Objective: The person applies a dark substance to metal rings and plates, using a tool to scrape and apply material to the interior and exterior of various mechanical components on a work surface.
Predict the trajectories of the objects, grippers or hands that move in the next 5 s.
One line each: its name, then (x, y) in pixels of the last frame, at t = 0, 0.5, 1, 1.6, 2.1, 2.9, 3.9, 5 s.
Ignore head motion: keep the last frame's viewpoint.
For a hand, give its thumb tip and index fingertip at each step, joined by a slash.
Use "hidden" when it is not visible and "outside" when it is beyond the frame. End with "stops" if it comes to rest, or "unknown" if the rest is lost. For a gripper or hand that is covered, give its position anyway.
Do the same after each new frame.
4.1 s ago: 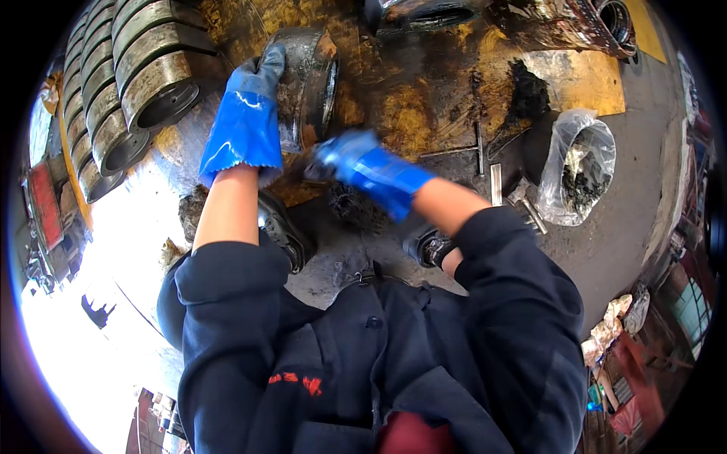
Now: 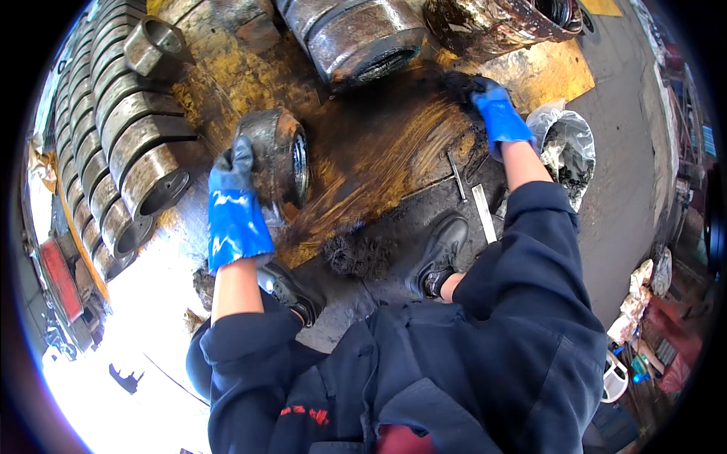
metal bearing housing: hidden (265, 162) (284, 151) (356, 145) (351, 135) stops
flat T-handled metal scraper: (484, 213) (484, 213) (484, 213) (484, 213) (484, 213) (484, 213) (465, 208) (414, 118)
black greasy rag: (459, 87) (474, 103) stops
right hand: (462, 92)/(470, 79) (307, 147)/(300, 154) (295, 138)/(279, 142) (393, 133)/(361, 130) (432, 113)/(416, 113) (505, 212)/(509, 210) (490, 232)/(488, 236) (505, 174)/(495, 146)

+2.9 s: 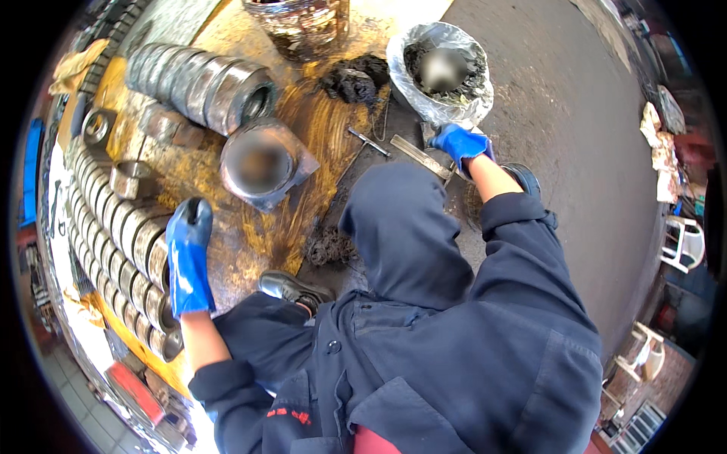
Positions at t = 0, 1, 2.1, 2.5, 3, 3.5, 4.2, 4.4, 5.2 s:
flat T-handled metal scraper: (420, 158) (416, 164) (251, 126) (236, 179) (240, 187) (256, 162) (251, 167) (250, 168) (255, 166)
metal hammer: (431, 134) (431, 134) (442, 135) (445, 135) (441, 144) (433, 103) (243, 158) (240, 147) (239, 142)
left hand: (201, 206)/(198, 204) (198, 220)/(198, 222) (242, 157)/(235, 147) (216, 189)/(218, 185) (218, 194)/(219, 189) (247, 180)/(243, 164) (248, 184)/(245, 177) (245, 190)/(250, 179) (244, 190)/(244, 181)
right hand: (431, 141)/(439, 138) (447, 168)/(451, 174) (280, 114)/(269, 106) (477, 148)/(479, 148) (461, 146)/(463, 139) (434, 125)/(442, 125) (250, 187)/(269, 188) (250, 189)/(262, 187) (245, 185)/(263, 192)

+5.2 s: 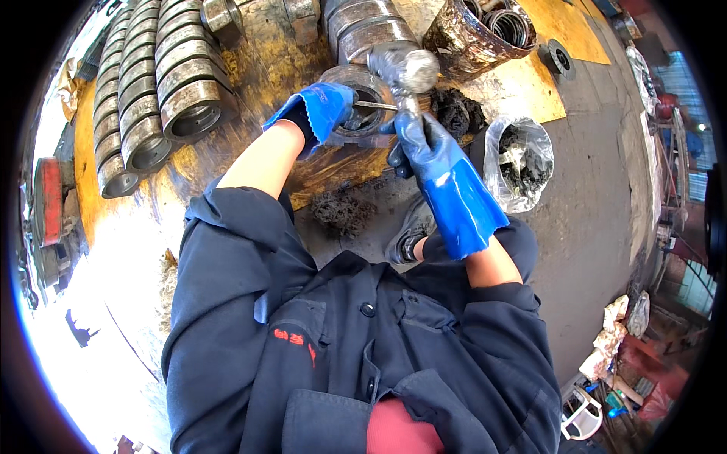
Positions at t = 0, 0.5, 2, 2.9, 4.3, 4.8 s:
metal bearing housing: (358, 106) (358, 106) (358, 106) (358, 106) (365, 117) (358, 134)
flat T-handled metal scraper: (366, 104) (361, 108) (346, 105) (352, 121) (396, 122) (378, 117)
metal hammer: (404, 82) (425, 68) (460, 199) hidden hidden hidden
left hand: (348, 113)/(350, 106) (341, 112)/(344, 106) (341, 117)/(328, 126) (343, 139)/(342, 126) (348, 88)/(340, 91) (338, 111)/(334, 109)
right hand: (400, 117)/(387, 132) (410, 110)/(391, 121) (468, 213)/(470, 221) (361, 122)/(364, 115) (419, 118)/(415, 124) (412, 113)/(406, 116)

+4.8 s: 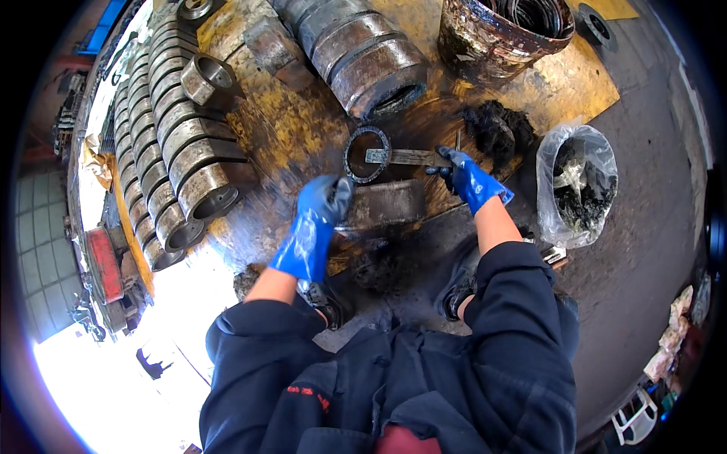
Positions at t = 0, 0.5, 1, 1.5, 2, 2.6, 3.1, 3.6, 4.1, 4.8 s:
flat T-handled metal scraper: (407, 158) (398, 151) (382, 125) (386, 244) (359, 228) (351, 232) (370, 240) (379, 268) (370, 277) (385, 261)
thin metal ring: (367, 154) (360, 169) (293, 161) (316, 177) (320, 183) (321, 184) (323, 181) (324, 197) (322, 204) (325, 216)
left hand: (350, 181)/(346, 177) (353, 151)/(364, 145) (279, 166)/(278, 162) (294, 180)/(301, 181) (303, 194)/(308, 193) (302, 197)/(307, 194) (305, 194)/(310, 194) (312, 205)/(318, 204) (313, 218)/(316, 214) (313, 222)/(318, 219)
right hand: (445, 146)/(440, 149) (412, 134)/(409, 151) (412, 108)/(407, 126) (446, 232)/(435, 235) (412, 219)/(408, 223) (395, 228)/(393, 234) (422, 238)/(418, 240) (408, 284)/(403, 262) (405, 312)/(395, 286) (427, 296)/(409, 264)

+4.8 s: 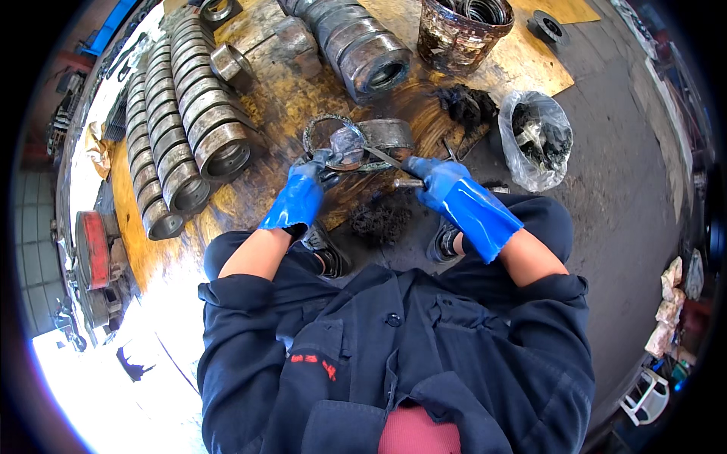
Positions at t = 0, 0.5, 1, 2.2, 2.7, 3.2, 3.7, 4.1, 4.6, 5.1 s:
flat T-handled metal scraper: (386, 159) (380, 148) (379, 132) (555, 110) (543, 189) (411, 136) (339, 161) (335, 155) (334, 139) (362, 122)
thin metal ring: (335, 142) (330, 140) (328, 132) (337, 121) (340, 124) (334, 124) (330, 127) (329, 127) (331, 123) (337, 116)
left hand: (324, 150)/(327, 150) (311, 147)/(319, 147) (308, 135)/(315, 137) (327, 119)/(326, 123) (315, 121)/(319, 124) (309, 124)/(317, 124) (305, 128)/(314, 128) (302, 123)/(311, 126) (304, 110)/(314, 117) (319, 116)/(324, 113)
right hand: (422, 187)/(404, 163) (419, 178)/(404, 158) (427, 163)/(401, 143) (574, 125)/(561, 128) (552, 210)/(544, 202) (425, 148)/(411, 127) (392, 200)/(365, 170) (384, 192)/(359, 165) (381, 185)/(358, 150) (393, 151)/(373, 135)

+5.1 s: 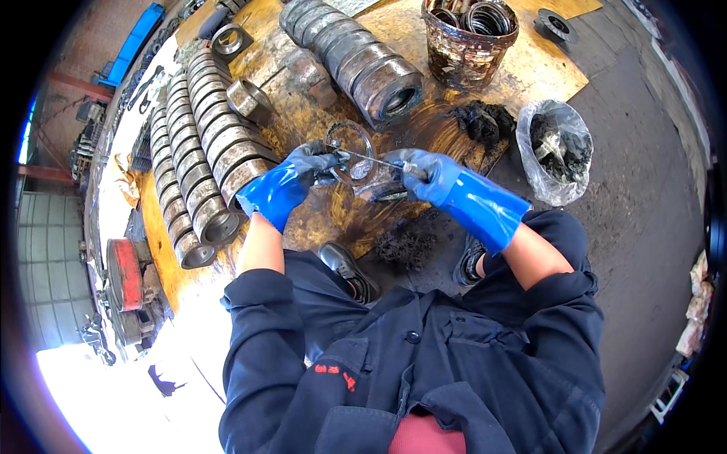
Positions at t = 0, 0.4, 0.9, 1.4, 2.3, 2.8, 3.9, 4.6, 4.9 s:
flat T-handled metal scraper: (374, 160) (352, 166) (355, 160) (372, 154) (552, 168) (571, 172) (395, 150) (354, 159) (357, 157)
thin metal ring: (350, 153) (348, 155) (348, 158) (349, 157) (358, 150) (355, 150) (367, 145) (341, 163) (338, 173)
left hand: (333, 155)/(338, 151) (335, 155)/(338, 151) (333, 160)/(335, 157) (342, 164)/(341, 161) (349, 155)/(348, 150) (341, 159)/(337, 151) (364, 164)/(352, 153) (327, 153)/(333, 147) (331, 160)/(336, 151)
right hand: (406, 187)/(386, 172) (385, 215)/(373, 179) (371, 201)/(370, 177) (375, 178)/(379, 166) (575, 190)/(563, 184) (597, 202)/(583, 201) (422, 145)/(413, 159) (425, 184)/(385, 160) (431, 190)/(390, 162)

